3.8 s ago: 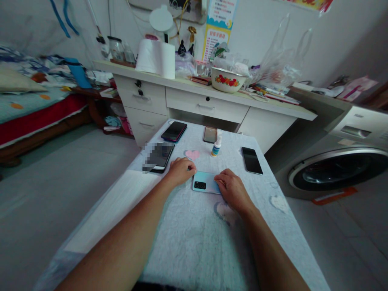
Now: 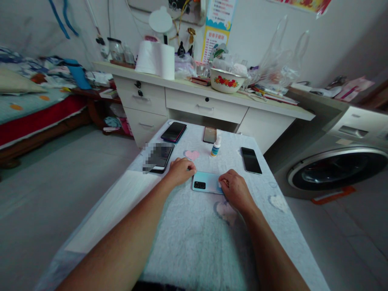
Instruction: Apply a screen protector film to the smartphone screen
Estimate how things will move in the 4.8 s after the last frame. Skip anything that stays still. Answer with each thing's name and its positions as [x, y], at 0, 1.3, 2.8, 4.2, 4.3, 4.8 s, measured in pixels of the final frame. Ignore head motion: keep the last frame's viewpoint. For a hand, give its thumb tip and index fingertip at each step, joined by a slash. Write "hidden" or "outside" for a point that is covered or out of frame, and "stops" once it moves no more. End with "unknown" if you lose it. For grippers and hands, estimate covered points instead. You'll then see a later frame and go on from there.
right hand: [223, 181]/[218, 182] [225, 180]/[220, 182] [239, 184]/[233, 184] [234, 183]/[229, 183] [233, 185]/[228, 185] [231, 185]/[227, 187]

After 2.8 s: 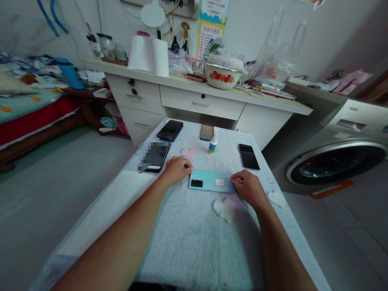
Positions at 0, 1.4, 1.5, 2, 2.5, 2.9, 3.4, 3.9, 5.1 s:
right hand: [236, 181]/[231, 181] [231, 180]/[226, 181] [230, 182]/[225, 182] [229, 182]/[224, 184] [227, 174]/[222, 175] [228, 177]/[223, 178] [232, 187]/[225, 188] [229, 180]/[225, 181] [231, 185]/[225, 186]

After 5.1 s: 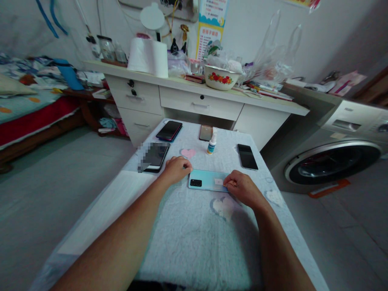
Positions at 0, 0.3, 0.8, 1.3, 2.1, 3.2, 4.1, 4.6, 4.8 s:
small orange cloth: hidden hidden hidden hidden hidden hidden [210, 188] [217, 188] [221, 188]
right hand: [230, 184]/[224, 185] [226, 185]/[220, 187] [231, 186]/[225, 187] [225, 178]/[221, 180] [217, 178]/[211, 179] [209, 179]/[204, 181] [209, 187]/[201, 189] [217, 189]/[210, 193] [221, 189]/[215, 193]

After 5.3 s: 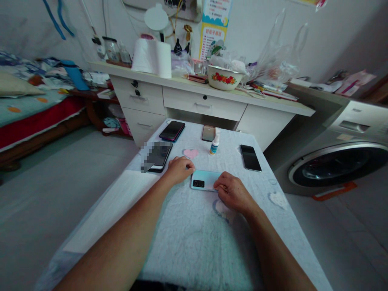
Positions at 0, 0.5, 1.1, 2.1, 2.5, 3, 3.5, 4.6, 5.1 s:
small orange cloth: [221, 188] [230, 188] [230, 187] hidden hidden hidden hidden hidden hidden
right hand: [221, 189]/[213, 191] [229, 188]/[223, 193] [230, 187]/[223, 189] [222, 182]/[217, 184] [229, 183]/[223, 186] [226, 183]/[220, 185] [222, 182]/[217, 184] [227, 184]/[220, 186] [232, 183]/[227, 185]

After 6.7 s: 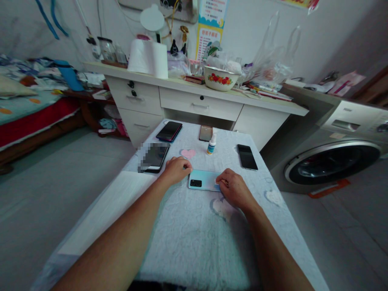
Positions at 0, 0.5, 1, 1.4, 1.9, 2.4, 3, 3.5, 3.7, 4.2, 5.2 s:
small orange cloth: hidden hidden hidden hidden hidden hidden [222, 188] [232, 190] [232, 190] [222, 190] [213, 189]
right hand: [223, 182]/[216, 184] [222, 180]/[217, 182] [221, 180]/[216, 181] [227, 179]/[223, 181] [229, 183]/[223, 185] [225, 186]/[218, 188] [223, 190]/[215, 192] [234, 192]/[226, 195] [234, 192]/[227, 195] [222, 191]/[216, 194] [213, 189]/[206, 191]

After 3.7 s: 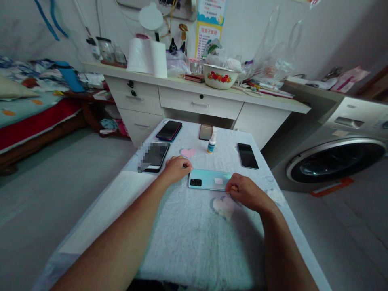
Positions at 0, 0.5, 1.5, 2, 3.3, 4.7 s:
small orange cloth: [233, 189] [222, 189] [213, 188] [226, 188] [241, 189] [246, 194]
right hand: [234, 191]/[227, 194] [223, 190]/[216, 193] [213, 188]/[206, 191] [226, 189]/[219, 192] [234, 181]/[232, 175] [236, 183]/[232, 176]

